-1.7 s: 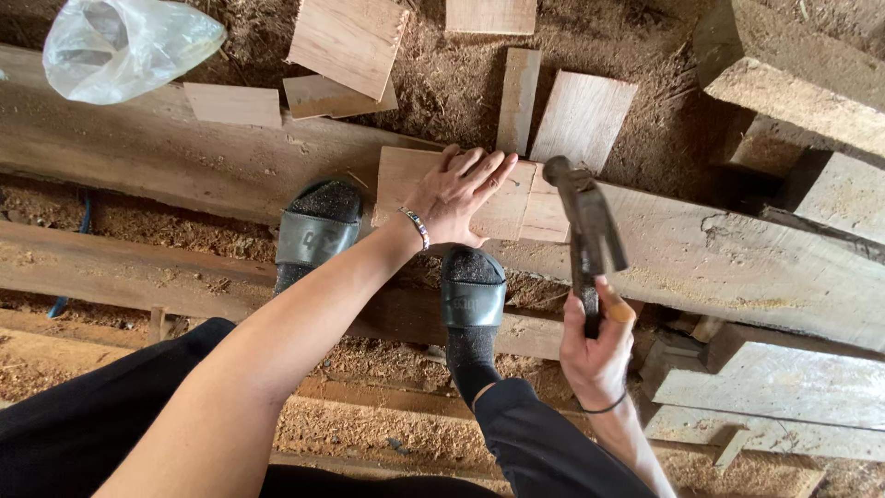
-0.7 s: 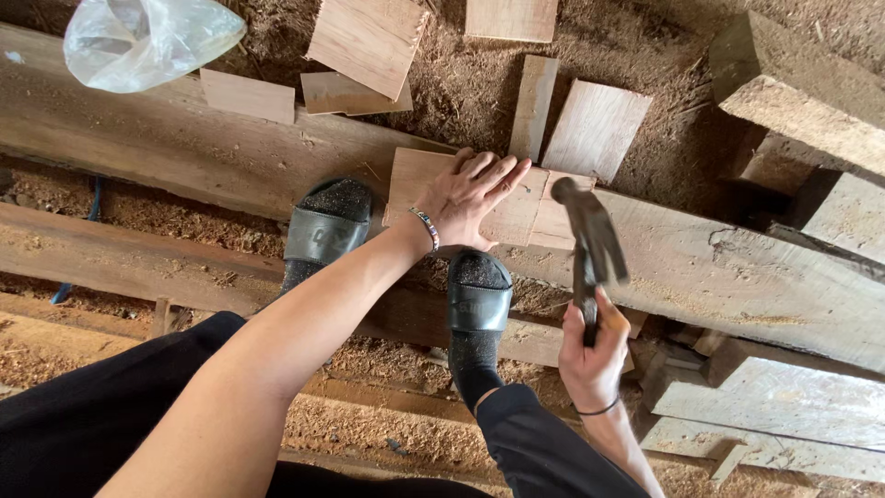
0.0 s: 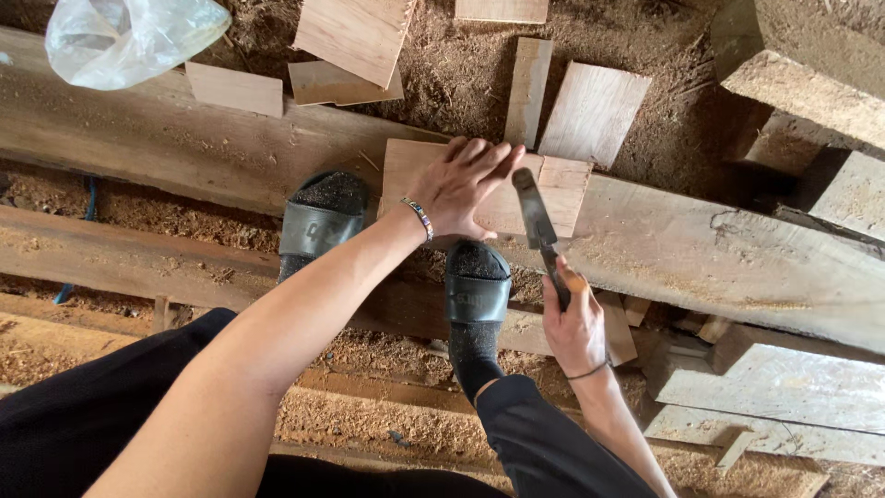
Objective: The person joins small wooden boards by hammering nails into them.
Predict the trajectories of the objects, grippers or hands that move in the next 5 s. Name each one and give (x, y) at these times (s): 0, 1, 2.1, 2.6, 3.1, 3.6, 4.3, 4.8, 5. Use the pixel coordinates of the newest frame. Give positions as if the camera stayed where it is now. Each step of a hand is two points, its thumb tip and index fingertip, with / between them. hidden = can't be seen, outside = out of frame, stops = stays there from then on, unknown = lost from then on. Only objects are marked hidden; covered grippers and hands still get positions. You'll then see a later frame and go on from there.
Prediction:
dark metal claw hammer: (545, 242) (545, 247) (552, 239) (543, 245) (560, 247) (578, 258) (546, 242) (602, 222) (618, 193)
joined overlapping wooden boards: (484, 190) (486, 194) (484, 190) (485, 191) (486, 191) (487, 191) (485, 191) (489, 178) (508, 106)
left hand: (492, 250)/(522, 151) (490, 252)/(519, 149) (488, 250)/(516, 149) (490, 250)/(516, 150) (489, 251)/(516, 149) (489, 250)/(514, 149) (488, 251)/(514, 150) (494, 232)/(519, 131) (517, 171)/(551, 54)
right hand: (549, 284)/(564, 275) (548, 290)/(567, 278) (557, 284)/(569, 268) (552, 289)/(564, 272) (558, 290)/(561, 286) (574, 302)/(571, 312) (550, 280)/(562, 263) (599, 273)/(612, 250) (617, 241)/(630, 214)

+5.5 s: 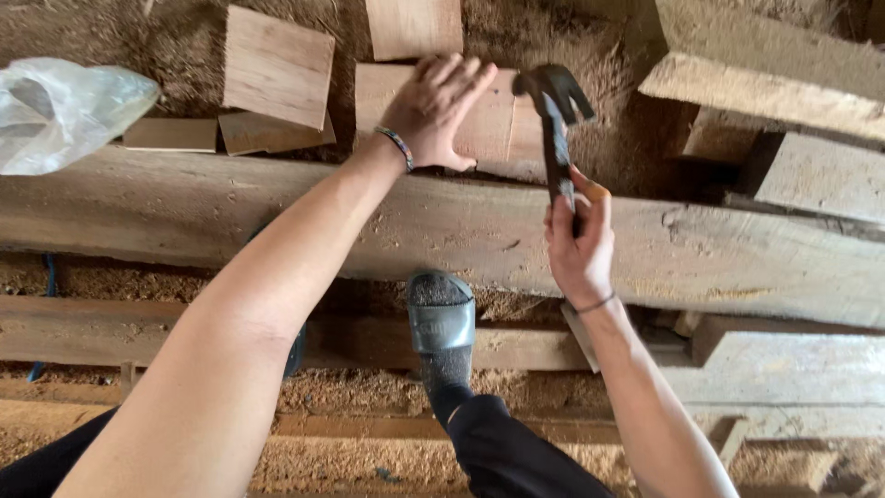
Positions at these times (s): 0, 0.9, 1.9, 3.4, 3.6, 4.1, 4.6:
dark metal claw hammer: (557, 155) (511, 154) (526, 157) (586, 121) (534, 142) (604, 131) (617, 132)
left hand: (470, 165)/(484, 63) (475, 166)/(480, 61) (476, 169)/(485, 66) (481, 172)/(468, 52) stops
right hand: (559, 201)/(572, 172) (526, 195)/(532, 178) (535, 198)/(545, 182) (583, 195)/(597, 168) (541, 187)/(544, 179) (571, 192)/(585, 186) (592, 200)/(611, 178)

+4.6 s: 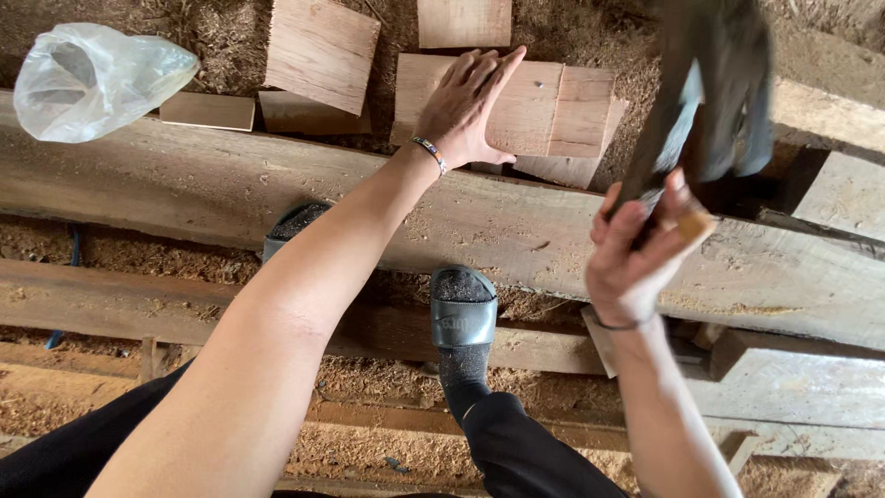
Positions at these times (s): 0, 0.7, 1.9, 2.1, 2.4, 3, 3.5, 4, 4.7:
dark metal claw hammer: (671, 131) (650, 209) (626, 235) (626, 227) (624, 214) (575, 69) (569, 9) (534, 39) (566, 30)
joined overlapping wooden boards: (503, 107) (497, 103) (495, 128) (514, 76) (483, 13) outside stops
left hand: (510, 165)/(511, 45) (502, 159)/(555, 49) (491, 72)/(489, 86) (522, 34)/(504, 42) outside (436, 59)/outside (441, 62)/outside stops
right hand: (636, 201)/(658, 180) (640, 246)/(655, 220) (621, 261)/(638, 236) (620, 257)/(638, 230) (618, 246)/(636, 216) (579, 121)/(591, 78) (576, 82)/(605, 14) (537, 84)/(539, 38) (567, 63)/(588, 13)

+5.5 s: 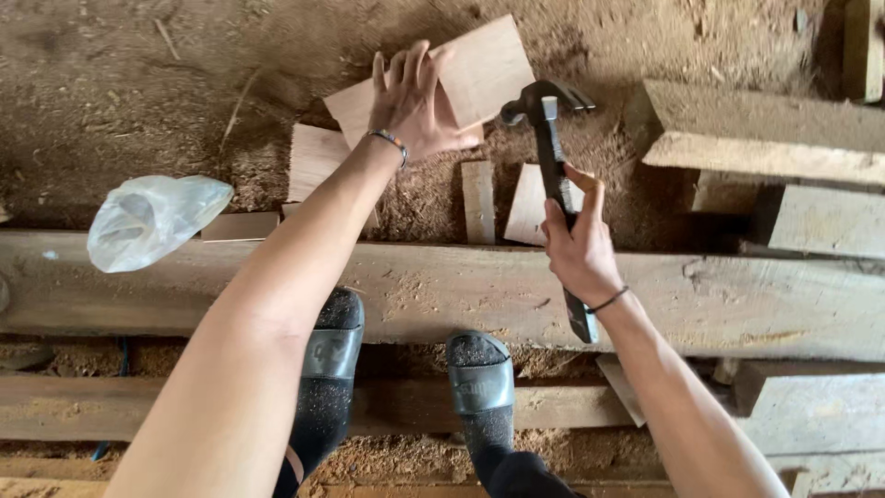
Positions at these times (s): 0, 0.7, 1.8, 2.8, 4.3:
dark metal claw hammer: (556, 180) (585, 212) (602, 229) (572, 177) (560, 93)
joined overlapping wooden boards: (433, 89) (429, 89) (437, 91) (448, 121) (479, 100)
left hand: (467, 149)/(439, 50) (460, 135)/(450, 49) (449, 147)/(461, 65) (448, 179)/(454, 86) (471, 158)/(484, 79)
right hand: (550, 208)/(572, 173) (579, 243)/(599, 206) (591, 259)/(609, 224) (569, 216)/(586, 179) (574, 131)/(585, 103)

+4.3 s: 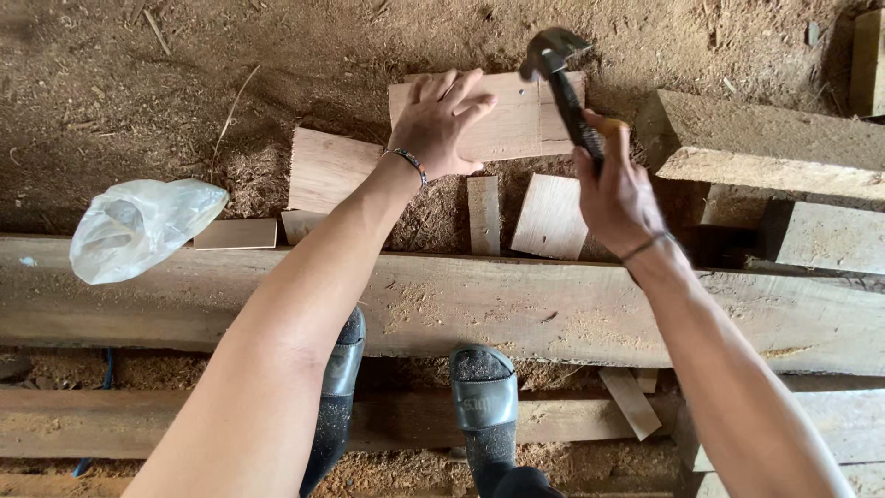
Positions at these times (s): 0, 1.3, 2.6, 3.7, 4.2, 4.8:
dark metal claw hammer: (574, 118) (597, 279) (592, 348) (626, 335) stops
joined overlapping wooden boards: (487, 118) (420, 148) (337, 201) (333, 260) stops
clear plastic bag of nails: (141, 228) (141, 228) (141, 228) (251, 209) (205, 174) (246, 209)
left hand: (477, 176)/(492, 97) (413, 209)/(413, 122) (297, 293)/(273, 185) (320, 232)/(319, 199) (246, 212)/(251, 189) (285, 254)/(285, 261)
right hand: (585, 154)/(597, 125) (585, 289)/(608, 254) (596, 354)/(605, 311) (436, 286)/(427, 261) (327, 229)/(279, 206) (322, 240)/(284, 225)

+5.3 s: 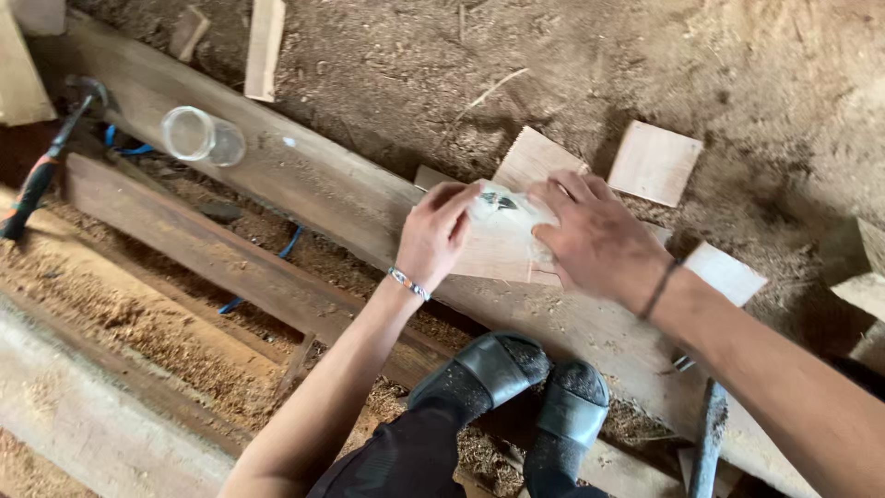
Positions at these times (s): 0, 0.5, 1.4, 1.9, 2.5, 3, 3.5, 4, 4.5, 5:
joined overlapping wooden boards: (503, 252) (503, 252) (503, 252) (503, 252) (491, 263) (534, 278) (691, 211) (687, 208) (638, 214) (676, 211)
clear plastic bag of nails: (506, 219) (502, 226) (502, 213) (452, 161) (372, 132) stops
small metal nail: hidden hidden hidden (578, 210) (591, 288) (654, 337) (695, 305) (716, 305) (699, 294) (729, 281)
left hand: (469, 207)/(479, 188) (484, 223)/(497, 212) (479, 222)/(486, 209) (412, 153)/(403, 132) (499, 316)/(527, 239) (509, 315)/(567, 248) (663, 253)/(764, 190) (634, 246)/(725, 181) (607, 268)/(681, 188) (645, 261)/(709, 191)
right hand: (548, 252)/(537, 236) (501, 222)/(494, 224) (518, 215)/(520, 214) (571, 216)/(582, 210) (599, 287)/(599, 281) (661, 342)/(651, 329) (704, 307)/(697, 297) (721, 309)/(717, 304) (756, 287)/(717, 284) (737, 286)/(735, 281)

